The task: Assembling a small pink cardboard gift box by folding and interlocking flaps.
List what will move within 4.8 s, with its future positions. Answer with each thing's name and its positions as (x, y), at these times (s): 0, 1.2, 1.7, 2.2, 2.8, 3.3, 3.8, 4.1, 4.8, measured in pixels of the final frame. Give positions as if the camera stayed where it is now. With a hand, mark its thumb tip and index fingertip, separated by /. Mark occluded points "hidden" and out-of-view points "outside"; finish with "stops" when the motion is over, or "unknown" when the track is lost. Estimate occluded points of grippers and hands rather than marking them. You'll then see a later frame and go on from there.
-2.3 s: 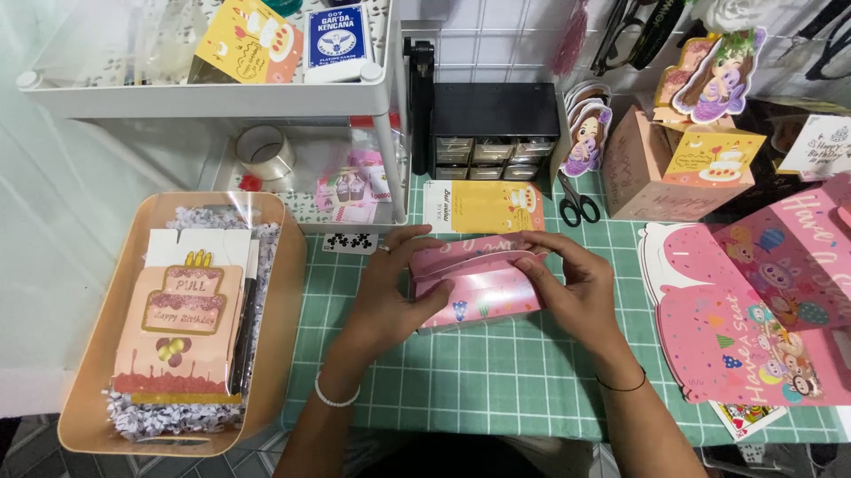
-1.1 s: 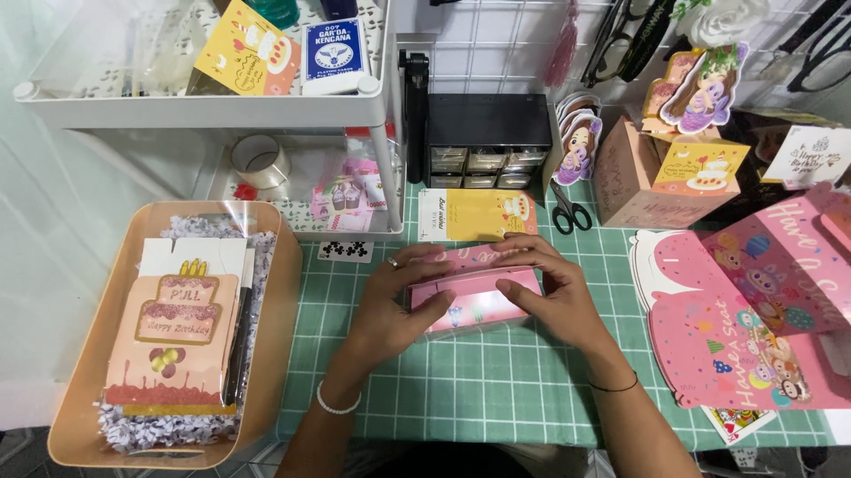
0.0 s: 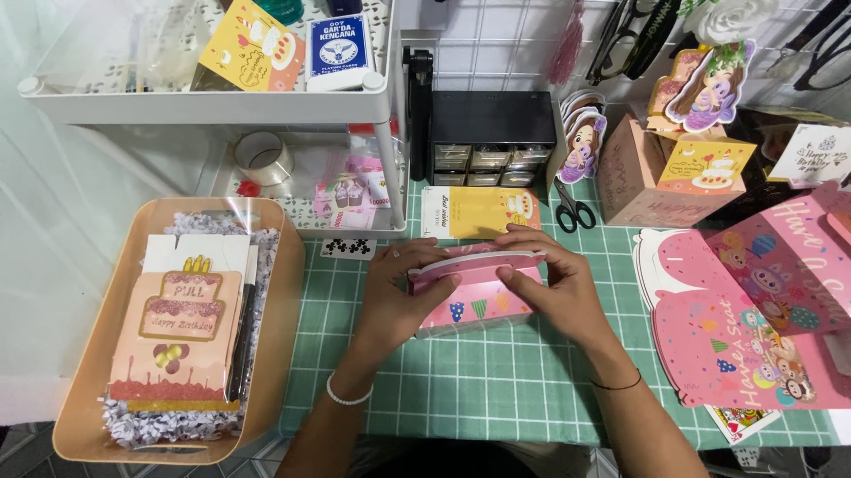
left hand: (461, 282)/(454, 257) (453, 273)/(450, 264) (454, 278)/(450, 267) (454, 278)/(449, 268) (455, 278)/(451, 273) (446, 283)/(440, 262) (445, 282)/(440, 263) (460, 310)/(446, 267) (457, 332)/(448, 261)
right hand: (494, 272)/(496, 258) (490, 276)/(492, 262) (486, 282)/(490, 264) (484, 279)/(488, 266) (477, 279)/(483, 268) (479, 280)/(483, 267) (505, 282)/(505, 257) (516, 274)/(515, 265) (501, 305)/(512, 268)

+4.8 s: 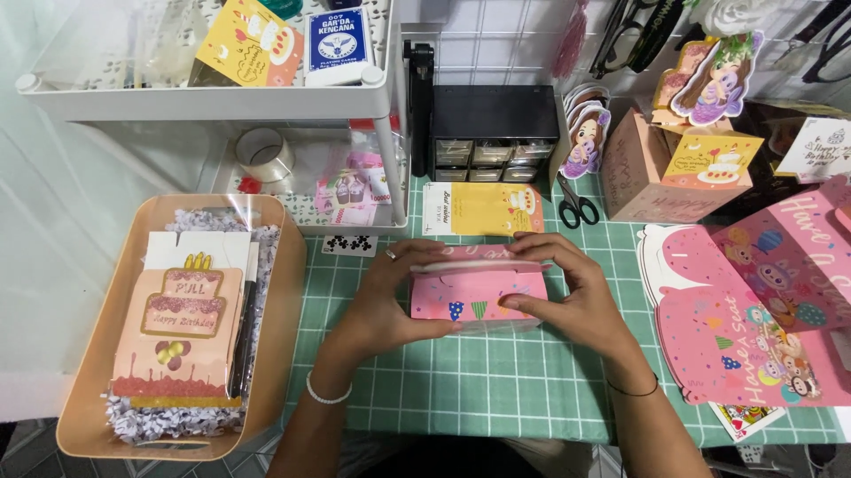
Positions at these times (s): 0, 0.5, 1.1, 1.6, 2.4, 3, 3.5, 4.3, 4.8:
left hand: (459, 330)/(449, 258) (469, 324)/(457, 254) (463, 290)/(459, 253) (461, 286)/(463, 258) (448, 272)/(441, 259) (433, 266)/(436, 258) (435, 262)/(436, 253) (436, 262)/(438, 251) (400, 258)/(424, 228)
right hand: (503, 302)/(514, 265) (525, 262)/(524, 257) (523, 260)/(519, 262) (521, 262)/(520, 259) (519, 262)/(519, 257) (537, 254)/(525, 253) (540, 252)/(526, 255) (539, 253)/(525, 246) (525, 271)/(557, 232)

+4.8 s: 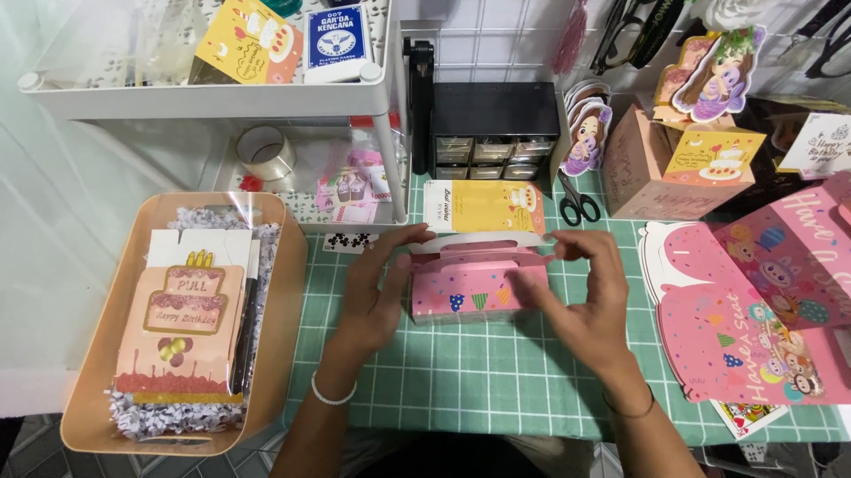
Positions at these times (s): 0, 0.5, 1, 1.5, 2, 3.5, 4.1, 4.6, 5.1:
left hand: (400, 255)/(424, 226) (408, 245)/(440, 227) (445, 284)/(446, 250) (450, 278)/(451, 250) (457, 276)/(458, 256) (443, 277)/(435, 250) (444, 275)/(440, 262) (433, 270)/(437, 266) (453, 268)/(462, 254)
right hand: (525, 269)/(557, 230) (522, 311)/(537, 297) (522, 273)/(551, 251) (506, 280)/(514, 237) (512, 265)/(517, 251) (528, 257)/(528, 237) (523, 260)/(522, 254) (514, 263)/(506, 243) (512, 252)/(503, 253)

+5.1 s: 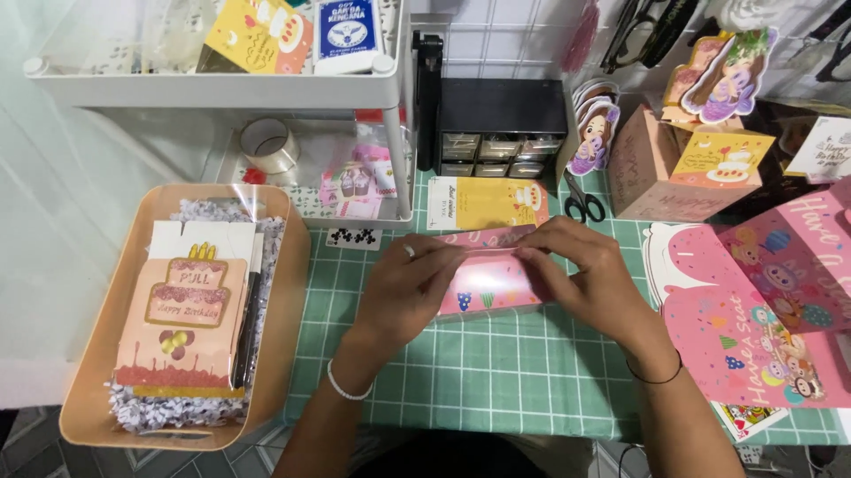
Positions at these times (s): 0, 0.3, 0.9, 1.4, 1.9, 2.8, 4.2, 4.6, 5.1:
small pink cardboard gift box: (489, 272) (483, 275) (487, 277) (483, 273) (482, 278) (503, 284) (476, 279) (468, 282) (466, 278)
left hand: (460, 265)/(470, 250) (460, 262)/(467, 256) (436, 261)/(440, 259) (447, 314)/(404, 234) (498, 328)/(427, 239) (525, 319)/(464, 245) (463, 329)/(435, 286) (445, 263)/(435, 235) (427, 239)/(432, 239)
right hand: (521, 250)/(512, 250) (486, 252)/(514, 254) (485, 232)/(510, 245) (494, 223)/(518, 244) (544, 186)/(565, 226) (571, 193)/(561, 229) (531, 215)/(549, 245) (479, 225)/(514, 259) (494, 249)/(504, 251)

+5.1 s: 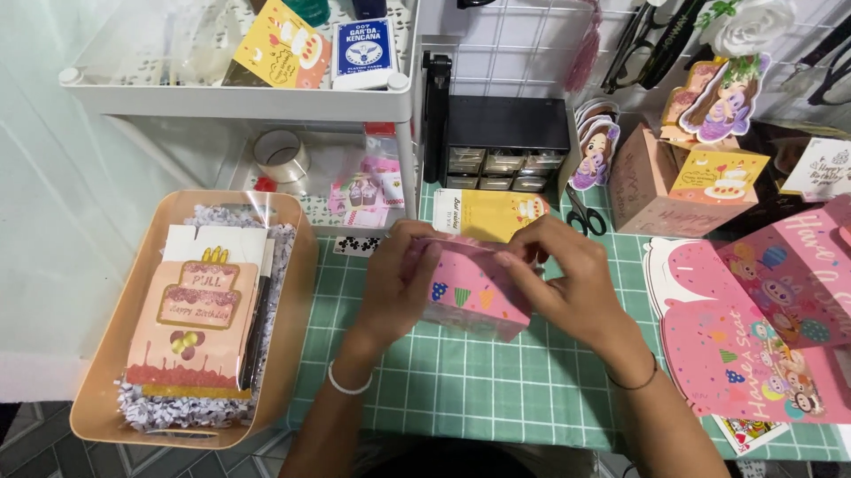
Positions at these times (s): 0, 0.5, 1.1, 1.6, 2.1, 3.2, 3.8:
small pink cardboard gift box: (472, 284) (476, 306) (456, 305) (454, 304) (452, 303) (459, 278) (464, 276)
left hand: (435, 246)/(440, 246) (417, 226)/(424, 234) (418, 236)/(426, 245) (417, 236)/(429, 243) (417, 236)/(429, 242) (402, 244)/(409, 239) (417, 248)/(421, 236)
right hand: (500, 256)/(510, 258) (510, 346)/(527, 306) (449, 408)/(501, 339) (442, 398)/(498, 335) (441, 402)/(468, 301) (464, 330)/(488, 316) (491, 314)/(511, 272)

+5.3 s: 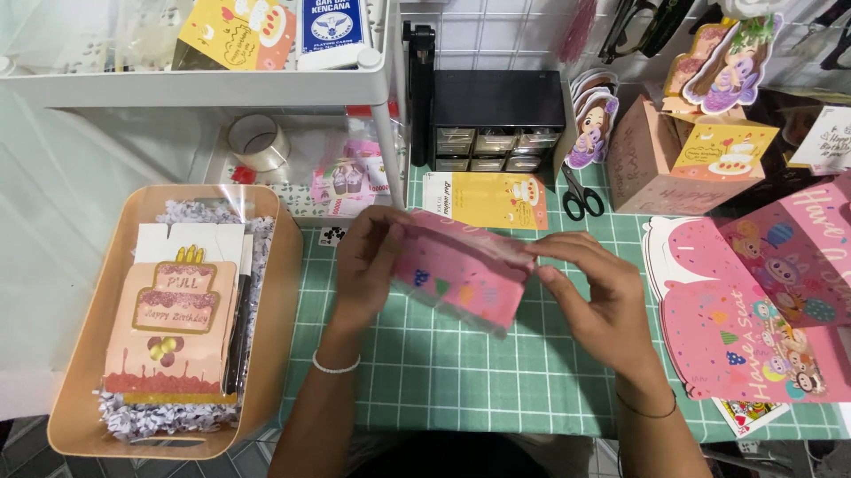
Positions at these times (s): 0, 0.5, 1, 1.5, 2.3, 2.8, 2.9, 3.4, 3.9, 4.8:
small pink cardboard gift box: (461, 270) (451, 307) (444, 311) (443, 311) (445, 283) (461, 271) (462, 269) (475, 269) (487, 264) (500, 265)
left hand: (397, 223)/(410, 222) (391, 221)/(396, 220) (388, 220)/(396, 224) (385, 216)/(394, 217) (369, 219)/(386, 203) (399, 255)/(394, 247) (404, 274)/(394, 264) (434, 301)/(432, 272) (461, 299)/(450, 274) (482, 282)/(492, 236)
right hand: (539, 263)/(525, 250) (491, 312)/(488, 292) (480, 321)/(474, 304) (477, 319)/(478, 290) (492, 295)/(497, 269) (507, 287)/(518, 254) (508, 285)/(518, 253) (549, 308)/(483, 268) (530, 282)/(520, 290) (539, 298)/(528, 269)

